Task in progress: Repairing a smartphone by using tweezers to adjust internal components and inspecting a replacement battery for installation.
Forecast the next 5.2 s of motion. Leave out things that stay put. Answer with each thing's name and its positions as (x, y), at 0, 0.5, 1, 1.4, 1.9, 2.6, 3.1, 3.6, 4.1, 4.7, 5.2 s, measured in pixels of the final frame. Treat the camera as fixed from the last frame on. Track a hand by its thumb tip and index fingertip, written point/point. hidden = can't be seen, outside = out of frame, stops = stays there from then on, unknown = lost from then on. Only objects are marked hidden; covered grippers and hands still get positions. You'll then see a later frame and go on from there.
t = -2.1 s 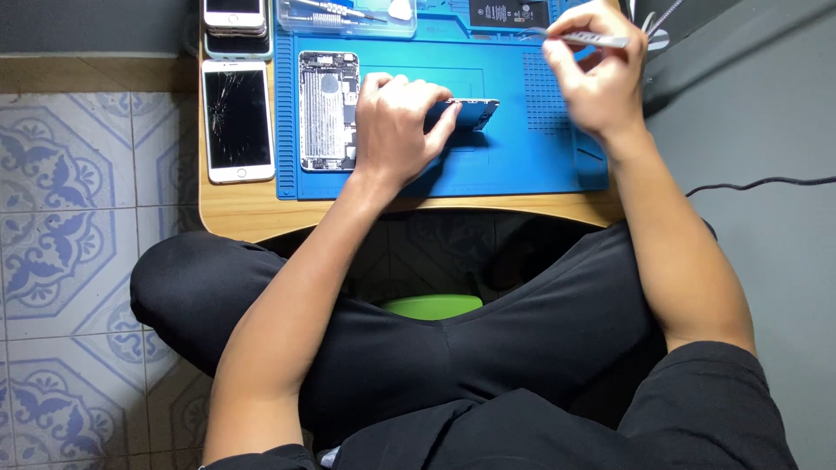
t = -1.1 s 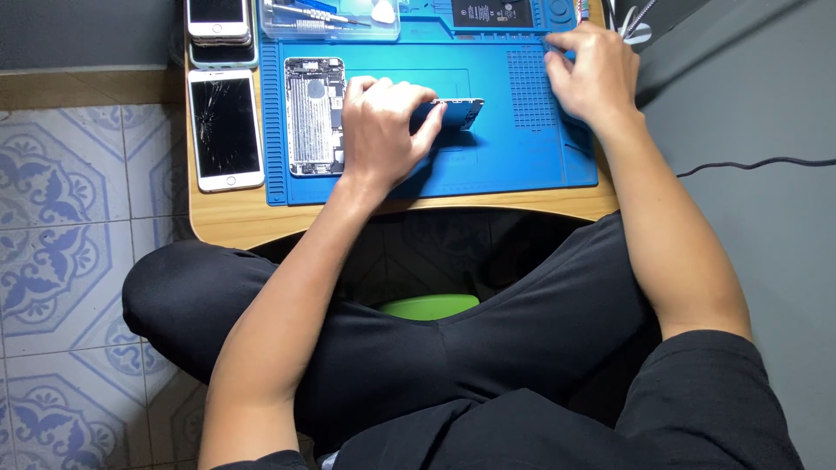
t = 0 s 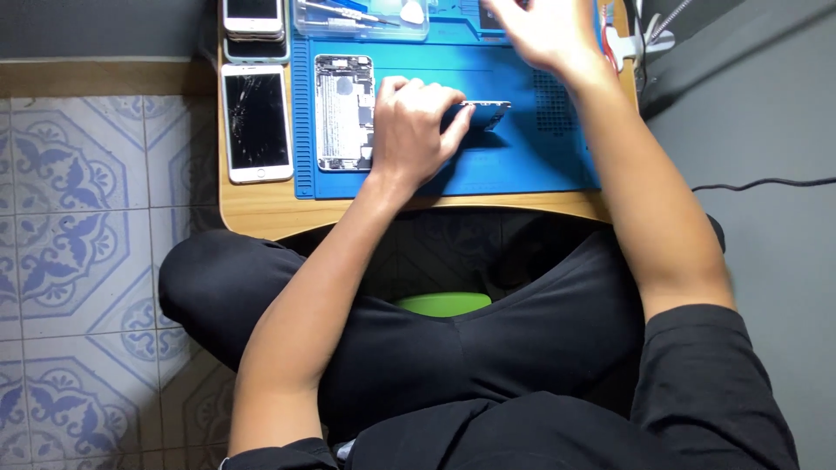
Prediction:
blue precision screwdriver: (346, 12) (346, 12) outside (536, 6) (521, 48) (519, 53) (508, 60) (510, 61) (508, 62) (516, 57) (515, 59)

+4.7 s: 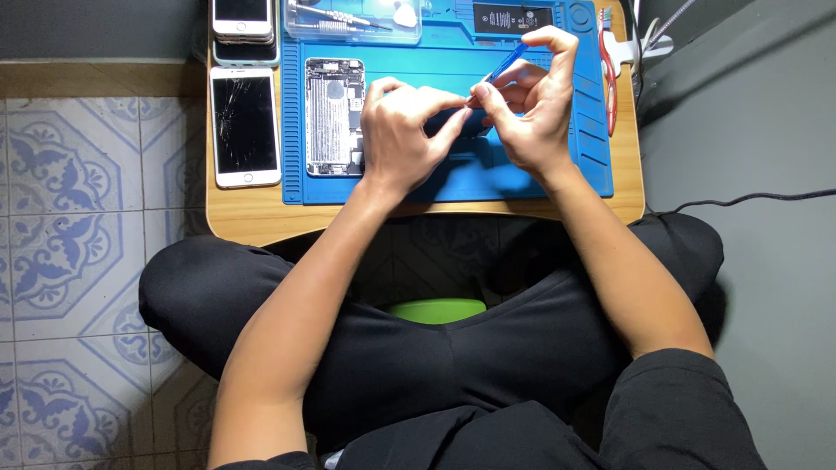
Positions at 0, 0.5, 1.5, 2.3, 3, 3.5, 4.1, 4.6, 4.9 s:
blue precision screwdriver: (504, 64) (503, 65) (498, 69) (483, 76) (474, 76) (474, 83) (474, 79) (475, 83) (478, 90)
right hand: (475, 88)/(523, 49) (475, 89)/(523, 50) (471, 93)/(515, 55) (466, 93)/(497, 59) (477, 65)/(479, 49) (473, 64)/(481, 61) (471, 58)/(480, 51) (476, 67)/(476, 53) (473, 73)/(484, 69)

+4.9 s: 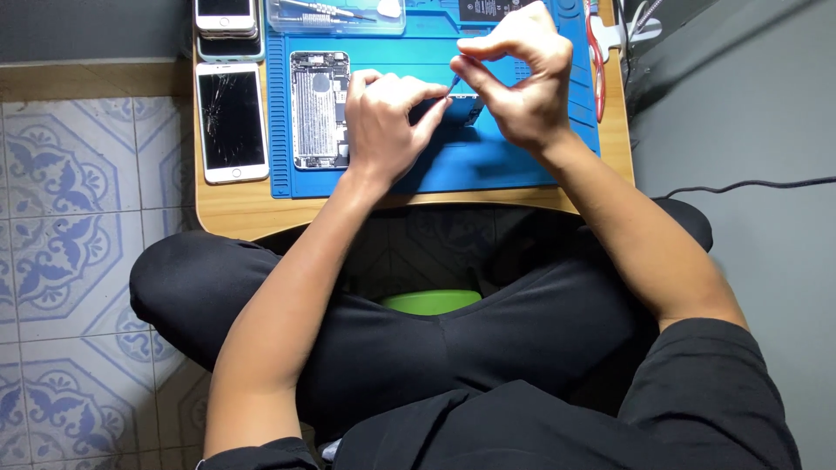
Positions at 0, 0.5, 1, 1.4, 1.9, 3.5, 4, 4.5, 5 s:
left hand: (450, 96)/(444, 93) (448, 98)/(445, 92) (449, 96)/(447, 92) (448, 97)/(445, 92) (447, 98)/(445, 95) outside unknown
right hand: (452, 57)/(463, 53) (450, 56)/(453, 36) (452, 60)/(465, 45) (452, 62)/(461, 40) (475, 103)/(487, 89) (481, 94)/(485, 90) stops

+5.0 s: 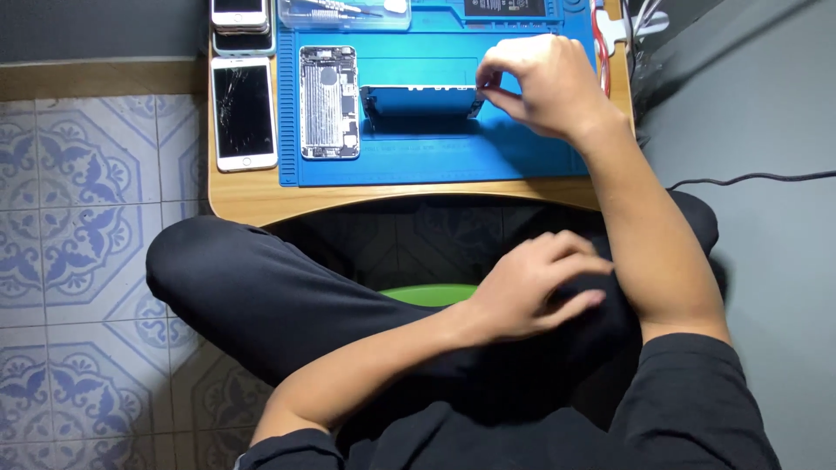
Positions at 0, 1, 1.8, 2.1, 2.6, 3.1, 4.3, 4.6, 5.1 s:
left hand: (602, 305)/(611, 281) (733, 463)/(685, 428) (710, 455)/(678, 413) (699, 452)/(671, 405) (673, 448)/(655, 407) (665, 446)/(683, 402) (660, 456)/(689, 420) (660, 451)/(693, 391) (656, 452)/(673, 393)

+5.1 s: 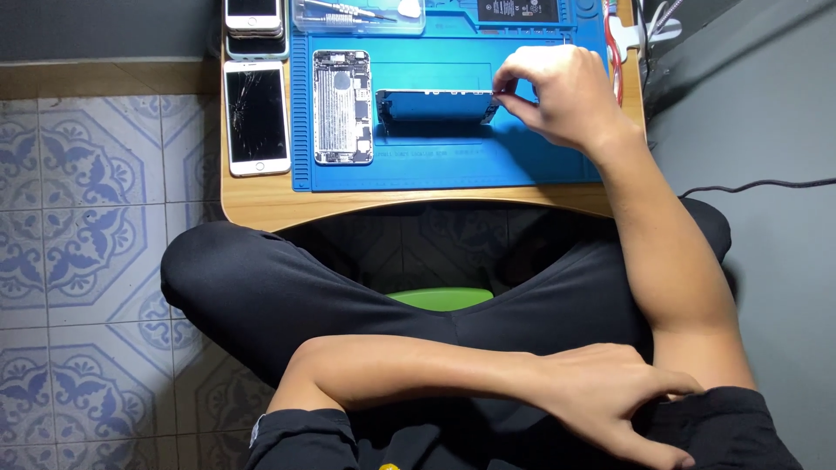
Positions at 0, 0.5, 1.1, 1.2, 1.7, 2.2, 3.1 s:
left hand: (683, 464)/(693, 402) (679, 461)/(710, 392) (679, 466)/(655, 429) (678, 465)/(654, 435) (671, 462)/(703, 409) (670, 468)/(692, 412) (668, 451)/(707, 402)

